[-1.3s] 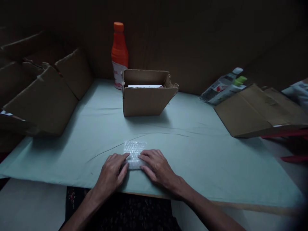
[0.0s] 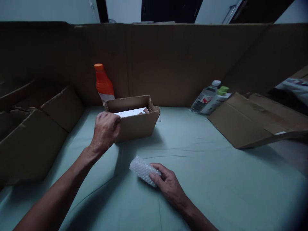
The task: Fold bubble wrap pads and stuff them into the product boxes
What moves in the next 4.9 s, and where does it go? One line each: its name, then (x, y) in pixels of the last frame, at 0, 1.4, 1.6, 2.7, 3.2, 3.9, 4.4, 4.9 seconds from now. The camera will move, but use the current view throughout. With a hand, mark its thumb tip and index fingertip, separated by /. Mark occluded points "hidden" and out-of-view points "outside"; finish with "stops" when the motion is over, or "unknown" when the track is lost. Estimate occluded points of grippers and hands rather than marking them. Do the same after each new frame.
small bubble wrap pad: (144, 171) hidden hidden (97, 154) (93, 154) (100, 157) (98, 157) (97, 158)
cardboard box with white carton: (133, 120) (122, 146) (123, 145) (125, 146) stops
left hand: (118, 122)/(121, 121) (85, 179)/(90, 171) (83, 184)/(86, 175) (59, 176)/(61, 167) (94, 183)/(84, 165) (91, 158)/(91, 161) (97, 158)/(96, 163) (93, 161)/(100, 160)

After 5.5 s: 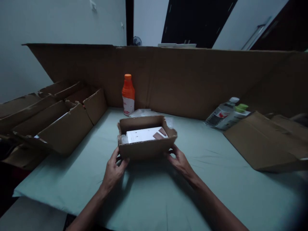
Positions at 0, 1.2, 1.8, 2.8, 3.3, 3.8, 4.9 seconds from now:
cardboard box with white carton: (146, 140) (114, 122) (107, 106) stops
cardboard box with purple-white packs: (265, 142) (265, 142) (265, 142) (265, 142) (287, 144) (209, 148) (148, 129)
right hand: (165, 153)/(163, 143) (124, 126)/(126, 117) (115, 123)/(115, 116) (174, 143)/(173, 140) (281, 131)/(293, 144) (211, 155)/(207, 155) (166, 143)/(161, 141)

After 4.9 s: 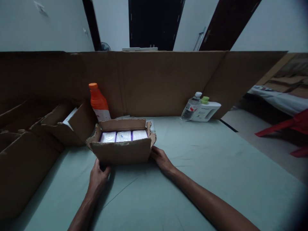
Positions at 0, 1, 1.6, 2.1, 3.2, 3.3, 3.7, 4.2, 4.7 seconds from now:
long bubble wrap sheet: (151, 125) (165, 140) (162, 170) (166, 175) (149, 203) (151, 207) (150, 211) (138, 206) (138, 204)
left hand: (109, 164)/(106, 157) (110, 163)/(107, 159) (107, 165)/(105, 157) (106, 165)/(104, 155) (139, 228)/(138, 205) (138, 228)/(140, 213) outside outside/(133, 216) (129, 223)/(130, 207)
right hand: (148, 150)/(143, 150) (169, 145)/(167, 145) (166, 180)/(160, 169) (163, 184)/(162, 184) (140, 209)/(136, 209) (143, 200)/(139, 194) (145, 179)/(143, 179) (142, 228)/(136, 205) (147, 215)/(142, 209)

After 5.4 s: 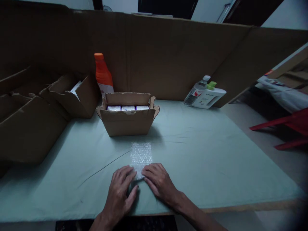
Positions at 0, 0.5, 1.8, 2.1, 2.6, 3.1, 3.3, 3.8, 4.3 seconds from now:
long bubble wrap sheet: (141, 160) (139, 164) (138, 168) (139, 167) (137, 167) (132, 174) (132, 174) (120, 174) (107, 173)
left hand: (133, 183)/(137, 173) (133, 177)/(137, 170) (133, 178)/(137, 173) (133, 172)/(136, 168) (132, 174)/(124, 159) (129, 173)/(123, 158) (127, 176)/(123, 160) (112, 179)/(115, 171) (101, 174)/(104, 169)
right hand: (145, 178)/(141, 176) (150, 174)/(145, 171) (144, 174)/(140, 173) (145, 173)/(140, 168) (142, 171)/(139, 168) (135, 182)/(131, 171) (135, 180)/(132, 176) (126, 169)/(126, 162) (112, 172)/(115, 170)

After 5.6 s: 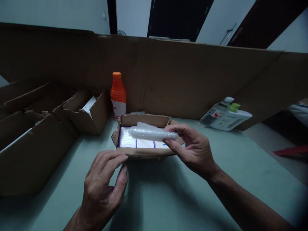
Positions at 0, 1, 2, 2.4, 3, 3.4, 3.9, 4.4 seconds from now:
cardboard box with purple-white packs: (144, 142) (156, 144) (156, 144) (156, 144) (156, 144) (156, 144) (148, 140) (132, 116)
long bubble wrap sheet: (152, 133) (150, 139) (151, 138) (148, 138) (144, 138) (148, 134) (147, 131) (120, 91)
left hand: (123, 164)/(130, 158) (140, 142)/(145, 131) (141, 146)/(137, 148) (138, 140)/(134, 141) (124, 141)/(124, 143) (112, 140)/(113, 135) (130, 149)/(126, 139) (103, 136)/(93, 116)
right hand: (164, 138)/(164, 133) (158, 138)/(146, 129) (165, 136)/(161, 138) (167, 136)/(164, 137) (166, 136)/(163, 138) (183, 137)/(180, 136) (164, 150)/(165, 139) (166, 130)/(168, 113)

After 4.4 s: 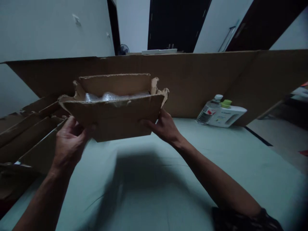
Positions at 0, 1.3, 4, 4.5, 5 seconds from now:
cardboard box with purple-white packs: (118, 110) (73, 142) hidden hidden (75, 142)
long bubble wrap sheet: (113, 97) (74, 140) hidden hidden (74, 139)
left hand: (102, 123)/(97, 113) (81, 175)/(73, 170) unknown
right hand: (145, 121)/(151, 110) (99, 158)/(95, 150) (294, 195)/(304, 196) (223, 173)/(226, 167) unknown

